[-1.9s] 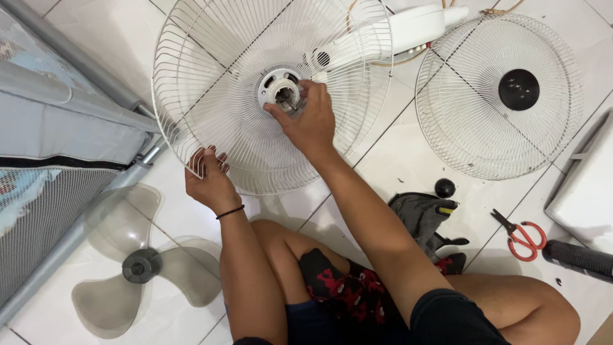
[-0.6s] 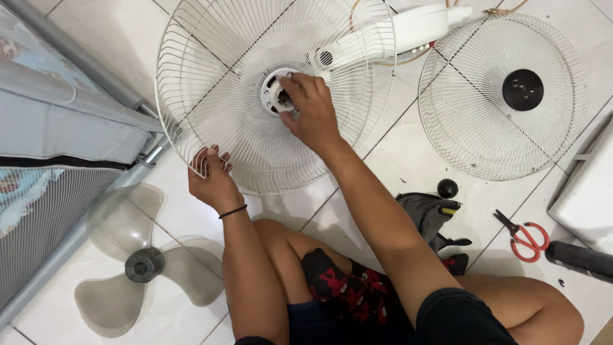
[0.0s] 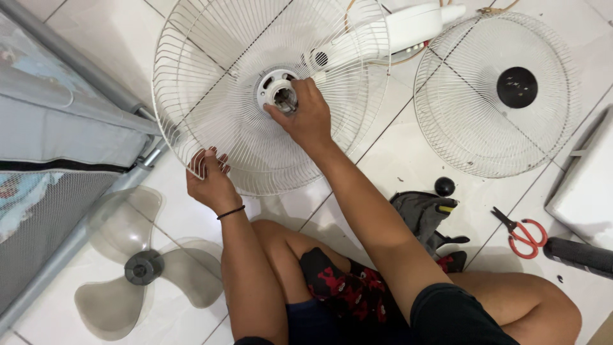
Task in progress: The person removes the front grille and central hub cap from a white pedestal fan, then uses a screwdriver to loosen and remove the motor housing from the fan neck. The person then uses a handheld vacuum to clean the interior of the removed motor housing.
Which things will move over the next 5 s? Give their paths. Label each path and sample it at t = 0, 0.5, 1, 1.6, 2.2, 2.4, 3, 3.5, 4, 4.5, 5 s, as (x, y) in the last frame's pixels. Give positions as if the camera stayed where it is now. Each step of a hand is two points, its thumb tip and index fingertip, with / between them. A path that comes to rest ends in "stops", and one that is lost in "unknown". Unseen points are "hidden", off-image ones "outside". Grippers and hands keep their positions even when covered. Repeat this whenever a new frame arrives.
right hand: (267, 108)/(290, 85) (276, 120)/(286, 77) (270, 110)/(286, 81) (262, 109)/(293, 82) (280, 117)/(270, 82) (260, 108)/(295, 83) (279, 114)/(273, 86) (269, 109)/(288, 82) (266, 105)/(303, 88) (278, 118)/(283, 86) (271, 110)/(297, 90)

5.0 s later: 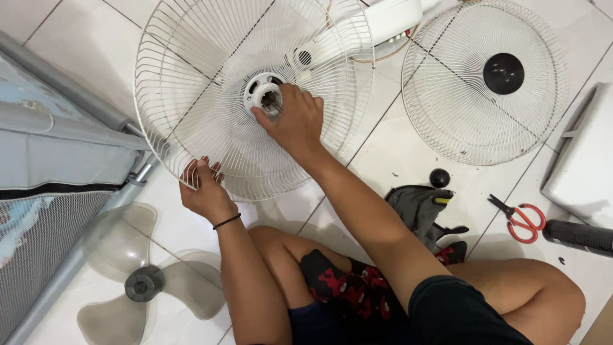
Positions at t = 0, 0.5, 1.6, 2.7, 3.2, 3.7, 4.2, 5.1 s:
right hand: (254, 111)/(279, 89) (278, 116)/(259, 86) (250, 109)/(274, 87) (273, 120)/(254, 89) (256, 113)/(275, 81) (257, 112)/(274, 77) (266, 119)/(265, 84) (270, 121)/(256, 93)

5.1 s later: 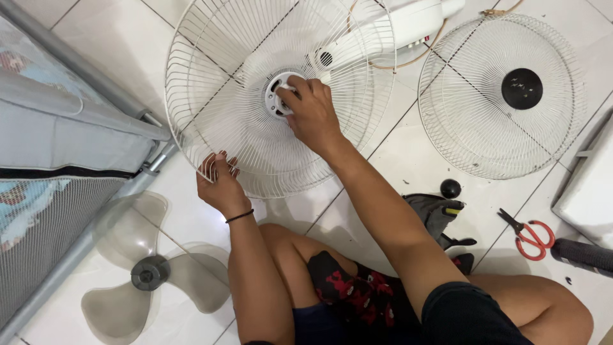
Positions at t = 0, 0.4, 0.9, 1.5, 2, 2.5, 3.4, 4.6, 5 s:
right hand: (288, 118)/(278, 90) (274, 105)/(301, 82) (280, 115)/(302, 78) (287, 118)/(284, 86) (294, 114)/(285, 85) (277, 111)/(300, 83) (293, 119)/(285, 87) (291, 114)/(282, 86) (275, 109)/(302, 88)

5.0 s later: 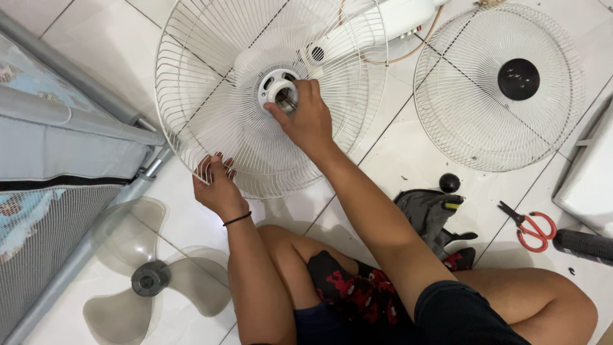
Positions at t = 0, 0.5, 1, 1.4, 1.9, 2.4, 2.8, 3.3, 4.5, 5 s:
white wire rear fan grille with white hub: (271, 84) (272, 86) (280, 94) (289, 104) (290, 113) (329, 136) (350, 147) (211, 131) (141, 261) (262, 177)
white plastic ring nut: (283, 96) (283, 99) (284, 103) (300, 118) (322, 142) (405, 195) (508, 230) (451, 204) (361, 187) (397, 219)
left hand: (215, 158)/(211, 157) (215, 158)/(211, 157) (217, 160)/(216, 158) (218, 161)/(217, 160) (223, 173)/(222, 174) (244, 182)/(242, 182) (272, 203)/(267, 202) (169, 243)/(167, 235) outside (209, 279)/(214, 275)
right hand: (266, 108)/(293, 85) (274, 116)/(287, 77) (279, 122)/(270, 119) (304, 135)/(291, 106) (308, 146)/(323, 118) (398, 178)/(384, 152) (479, 200)/(445, 173) (460, 180)/(430, 169) (353, 176)/(368, 157) (419, 192)/(390, 183)

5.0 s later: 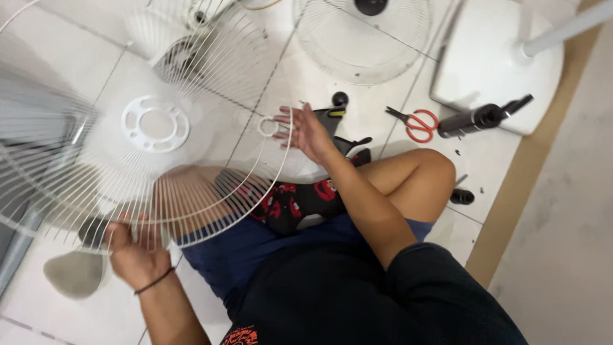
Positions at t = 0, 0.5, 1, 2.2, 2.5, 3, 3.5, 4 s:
white wire rear fan grille with white hub: (153, 123) (333, 31) (362, 24) (370, 13) stops
white plastic ring nut: (268, 126) (268, 126) (255, 131) (85, 147) (87, 169) (93, 161) stops
white fan motor head with neck: (192, 29) (192, 29) (192, 29) (192, 29) (192, 29) (176, 35) (182, 43) (185, 76)
left hand: (113, 220)/(121, 218) (233, 87)/(216, 74) (261, 148)/(247, 113) (120, 149)/(84, 147) (117, 170)/(83, 170) (151, 77)/(136, 80) (178, 86)/(167, 103) (157, 87)/(170, 93)
right hand: (303, 111)/(284, 112) (377, 96)/(385, 83) (391, 79)/(392, 74) (332, 113)/(334, 110) (337, 110)/(336, 109) (340, 114)/(340, 111) (338, 114)/(337, 112) (336, 118)/(336, 113)

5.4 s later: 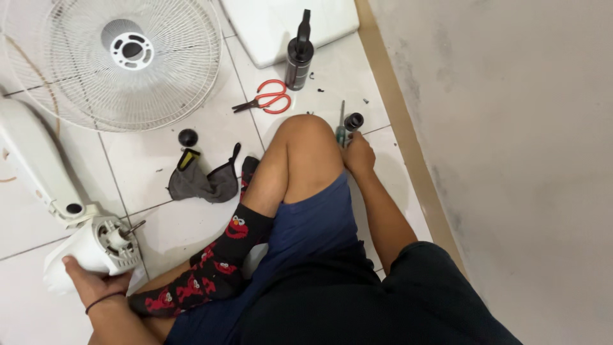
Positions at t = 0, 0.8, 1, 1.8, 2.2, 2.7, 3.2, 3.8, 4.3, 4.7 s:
white fan motor head with neck: (80, 225) (23, 242) (14, 233) (5, 214) outside outside outside outside outside outside
green-handled screwdriver: (341, 129) (230, 162) (164, 182) (94, 172) (42, 226) (47, 246) (82, 267) (67, 266) (69, 265) (45, 271)
left hand: (64, 257)/(88, 240) (41, 256)/(64, 233) (55, 243)/(75, 239) (55, 229)/(73, 224) (3, 281)/(33, 233) outside outside/(1, 253) outside outside/(2, 249) outside/(4, 247)
right hand: (336, 143)/(351, 138) (241, 175)/(243, 168) (179, 196)/(178, 191) (108, 191)/(110, 185) (53, 239)/(57, 236) (63, 269)/(55, 250) (95, 274)/(81, 257) (81, 270)/(71, 256) (82, 267)/(78, 256) (63, 271)/(59, 251)

